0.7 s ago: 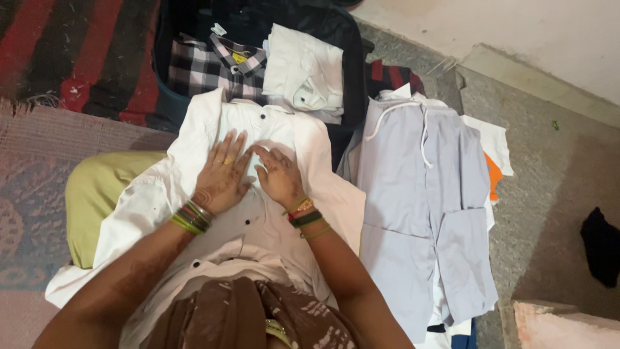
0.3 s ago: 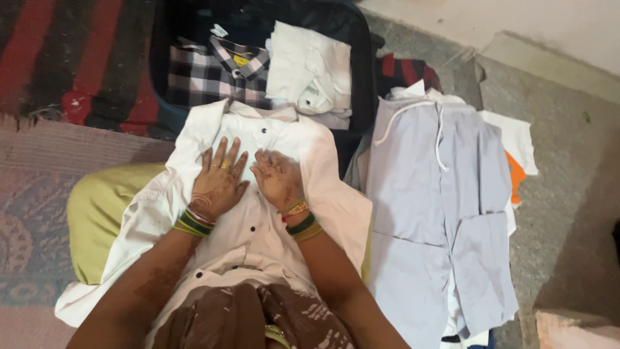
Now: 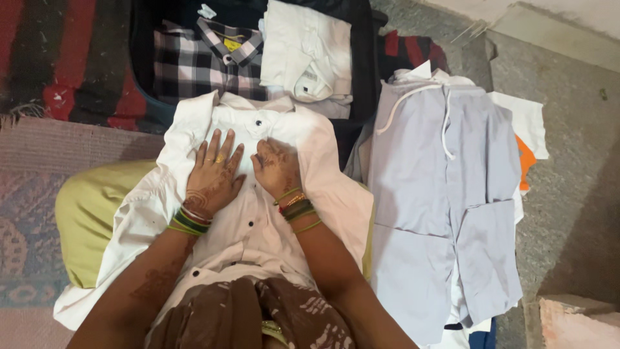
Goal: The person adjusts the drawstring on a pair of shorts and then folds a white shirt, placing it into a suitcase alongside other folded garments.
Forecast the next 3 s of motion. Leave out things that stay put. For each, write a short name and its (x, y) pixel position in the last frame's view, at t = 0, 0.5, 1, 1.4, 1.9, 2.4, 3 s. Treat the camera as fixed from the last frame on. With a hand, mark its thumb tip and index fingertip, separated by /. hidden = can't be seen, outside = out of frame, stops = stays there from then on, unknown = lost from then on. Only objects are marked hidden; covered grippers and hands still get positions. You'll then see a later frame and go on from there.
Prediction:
right hand: (249, 156)/(259, 153) (255, 153)/(260, 150) (259, 153)/(268, 147) (260, 153)/(259, 147) stops

